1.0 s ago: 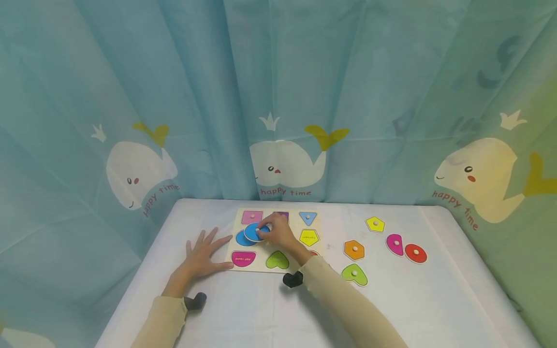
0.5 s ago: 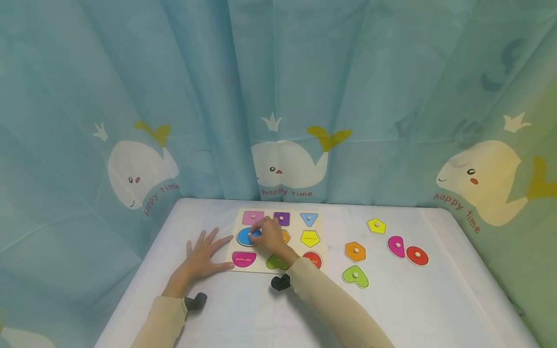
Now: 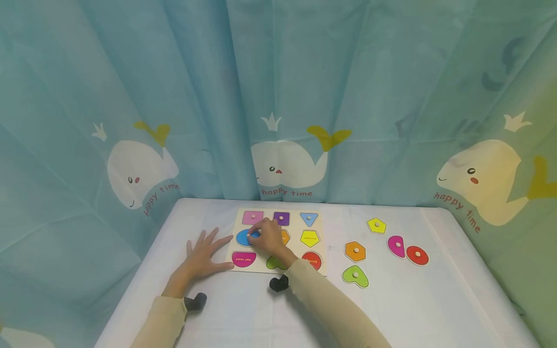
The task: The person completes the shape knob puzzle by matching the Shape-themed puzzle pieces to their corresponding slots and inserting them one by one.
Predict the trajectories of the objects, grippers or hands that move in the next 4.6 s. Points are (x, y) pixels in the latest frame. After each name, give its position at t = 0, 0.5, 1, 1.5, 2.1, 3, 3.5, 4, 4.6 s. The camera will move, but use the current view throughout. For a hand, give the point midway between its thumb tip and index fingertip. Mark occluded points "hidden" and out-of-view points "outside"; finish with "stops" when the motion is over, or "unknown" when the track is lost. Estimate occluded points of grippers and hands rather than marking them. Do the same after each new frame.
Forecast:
right hand: (248, 237) (246, 237) (246, 237) (251, 229) (288, 225) (346, 230) (359, 241) (356, 248) (356, 251)

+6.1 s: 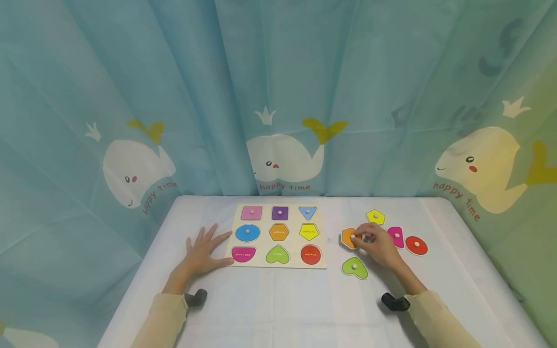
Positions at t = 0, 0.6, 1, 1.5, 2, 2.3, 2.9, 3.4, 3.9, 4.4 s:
orange hexagon puzzle piece: (351, 238) (335, 228) (322, 223) (304, 223) (286, 227) (282, 231) stops
right hand: (353, 239) (336, 228) (323, 224) (304, 223) (286, 227) (282, 231) stops

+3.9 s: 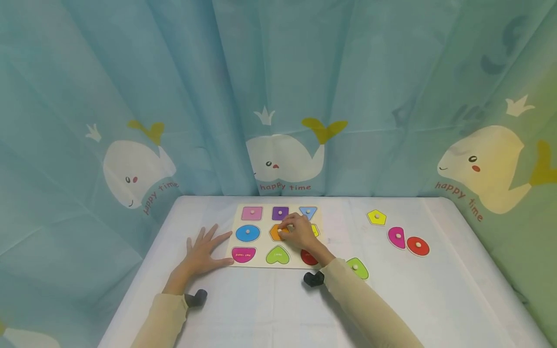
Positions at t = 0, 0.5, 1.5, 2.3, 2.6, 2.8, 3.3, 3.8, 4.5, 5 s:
right hand: (279, 232) (281, 231) (321, 220) (362, 206) (375, 205) (379, 209) (378, 215) (380, 218) (380, 218) (370, 212)

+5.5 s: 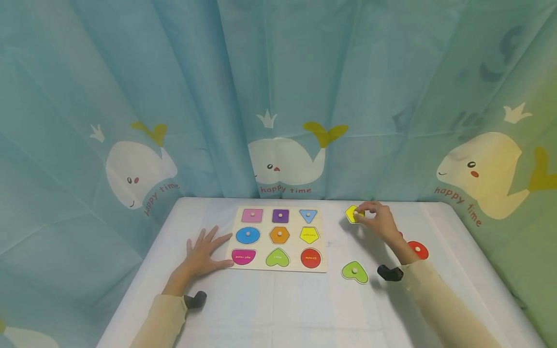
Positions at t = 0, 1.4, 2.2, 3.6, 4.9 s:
yellow pentagon puzzle piece: (355, 214) (314, 228) (310, 235) stops
right hand: (357, 214) (315, 229) (309, 236) (308, 235) (329, 222)

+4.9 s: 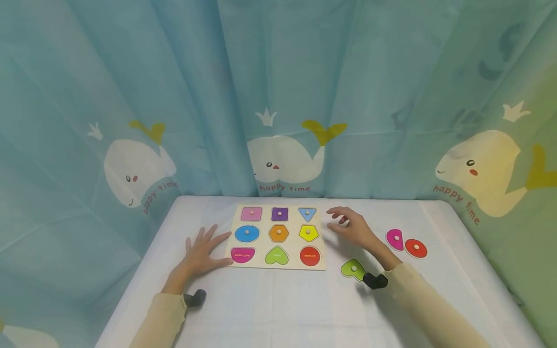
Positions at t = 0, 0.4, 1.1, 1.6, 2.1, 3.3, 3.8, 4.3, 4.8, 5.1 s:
magenta semicircle puzzle piece: (394, 239) (394, 239) (394, 239) (394, 239) (394, 239) (395, 239) (395, 239) (387, 229) (368, 222) (357, 219)
right hand: (328, 220) (358, 217) (397, 225) (400, 228) (398, 236) (399, 239) (399, 240) (391, 231) (371, 222) (359, 219)

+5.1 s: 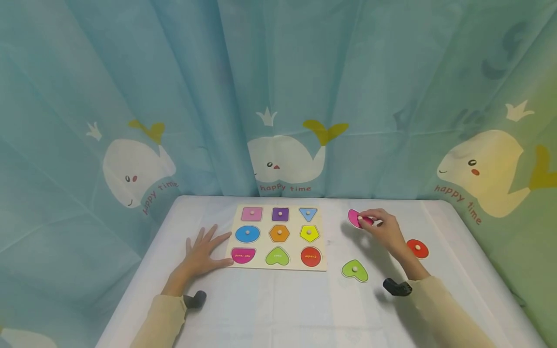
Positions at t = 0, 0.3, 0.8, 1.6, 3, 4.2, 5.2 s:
magenta semicircle puzzle piece: (358, 219) (343, 217) (313, 220) (269, 234) (243, 255) stops
right hand: (360, 219) (345, 218) (314, 220) (267, 234) (240, 254) (241, 254) (261, 240)

